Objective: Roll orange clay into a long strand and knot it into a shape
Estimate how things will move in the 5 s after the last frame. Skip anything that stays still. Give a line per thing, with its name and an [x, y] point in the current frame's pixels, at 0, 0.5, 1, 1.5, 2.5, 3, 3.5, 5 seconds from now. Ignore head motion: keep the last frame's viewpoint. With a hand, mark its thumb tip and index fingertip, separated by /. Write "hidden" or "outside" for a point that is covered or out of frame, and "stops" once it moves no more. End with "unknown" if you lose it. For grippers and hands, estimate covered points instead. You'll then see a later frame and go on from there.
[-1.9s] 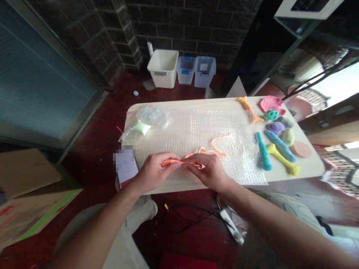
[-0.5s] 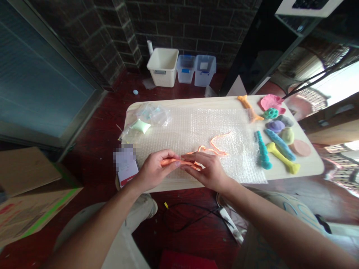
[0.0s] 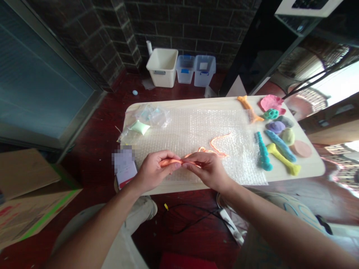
long orange clay strand: [201, 149] [201, 149] [200, 150] [201, 149] [201, 150] [201, 150] [201, 150] [187, 152]
left hand: [181, 164]/[180, 162] [181, 161]/[180, 162] [181, 164]/[182, 165] [182, 166]/[183, 165] [179, 162]/[181, 164] [180, 164]/[179, 168] [178, 166]/[176, 169] [150, 136]/[155, 140]
right hand: [184, 166]/[180, 164] [185, 166]/[179, 163] [186, 168]/[179, 165] [185, 167]/[178, 164] [185, 166]/[180, 161] [185, 165]/[181, 165] [185, 166]/[182, 161] [184, 168]/[184, 145]

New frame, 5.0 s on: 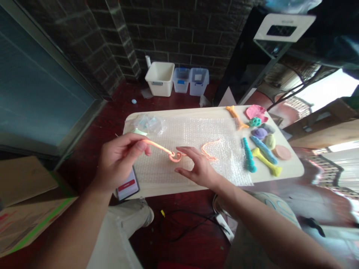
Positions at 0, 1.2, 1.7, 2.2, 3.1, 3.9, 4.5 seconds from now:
long orange clay strand: [178, 156] [202, 117] [189, 143] [195, 139] [200, 146] [201, 148] [201, 149]
left hand: [146, 143]/[151, 146] [150, 147]/[154, 151] [155, 148]/[157, 153] [160, 153]/[161, 156] [181, 169]/[185, 164] [205, 169]/[204, 167] [206, 168]/[206, 167]
right hand: [177, 171]/[176, 150] [224, 103]/[219, 94] [200, 138]/[199, 130] [211, 166]/[218, 168] [210, 169]/[205, 169] [217, 156]/[217, 154] [215, 157]/[215, 161]

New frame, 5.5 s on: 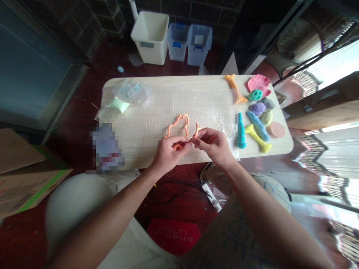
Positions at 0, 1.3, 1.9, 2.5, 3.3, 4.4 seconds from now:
left hand: [192, 145]/[192, 145] [188, 140]/[187, 138] [188, 141]/[188, 141] [188, 144]/[188, 141] [188, 141]/[189, 144] [188, 145]/[185, 136]
right hand: [192, 141]/[195, 139] [190, 135]/[190, 143] [191, 143]/[187, 139] [191, 145]/[189, 142] [190, 146]/[185, 141] [191, 143]/[188, 144]

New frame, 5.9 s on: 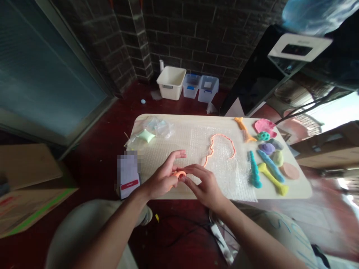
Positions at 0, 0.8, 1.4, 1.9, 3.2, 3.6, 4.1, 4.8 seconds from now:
long orange clay strand: [209, 155] [208, 157] [208, 162] [206, 167] [202, 167] [203, 161] [207, 156] [206, 159]
left hand: [181, 180]/[187, 155] [185, 173]/[184, 168] [189, 190]/[188, 183] [184, 193]/[185, 189] [186, 185]/[186, 182] [188, 178]/[187, 174] [187, 173]/[187, 169] [186, 178]/[185, 176]
right hand: [182, 180]/[179, 174] [189, 177]/[188, 172] [191, 189]/[188, 184] [187, 196]/[184, 192] [186, 188]/[184, 186] [188, 179]/[186, 177] [188, 173]/[186, 172] [188, 177]/[185, 173]

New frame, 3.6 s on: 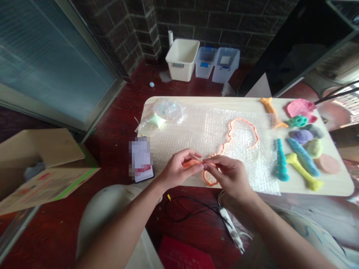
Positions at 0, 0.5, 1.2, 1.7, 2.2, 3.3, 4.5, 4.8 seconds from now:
long orange clay strand: [222, 148] [227, 143] [226, 146] [226, 145] [226, 144] [226, 145] [227, 142] [228, 142]
left hand: [204, 166]/[202, 162] [203, 160]/[202, 156] [201, 165]/[200, 163] [203, 164]/[201, 163] [203, 162]/[202, 160] [204, 165]/[201, 162] [200, 151]/[199, 150] [199, 150]/[198, 149]
right hand: [204, 167]/[201, 165] [205, 160]/[201, 159] [204, 165]/[200, 161] [204, 164]/[201, 160] [204, 161]/[201, 159] [205, 164]/[202, 158] [207, 157]/[203, 152] [208, 158]/[205, 147]

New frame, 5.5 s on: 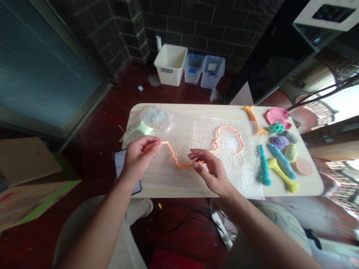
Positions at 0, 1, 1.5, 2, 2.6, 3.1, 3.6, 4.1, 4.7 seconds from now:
left hand: [160, 143]/[160, 141] [181, 165]/[181, 159] [183, 162]/[182, 159] [182, 163]/[181, 160] [182, 166]/[181, 165] [183, 163]/[181, 164] [183, 165]/[181, 165] [183, 166]/[182, 165] [183, 164]/[184, 162]
right hand: [193, 163]/[189, 154] [184, 166]/[180, 165] [185, 164]/[181, 162] [187, 166]/[181, 163] [184, 168]/[182, 165] [185, 166]/[181, 163] [185, 169]/[179, 165] [185, 170]/[180, 167] [185, 168]/[181, 164]

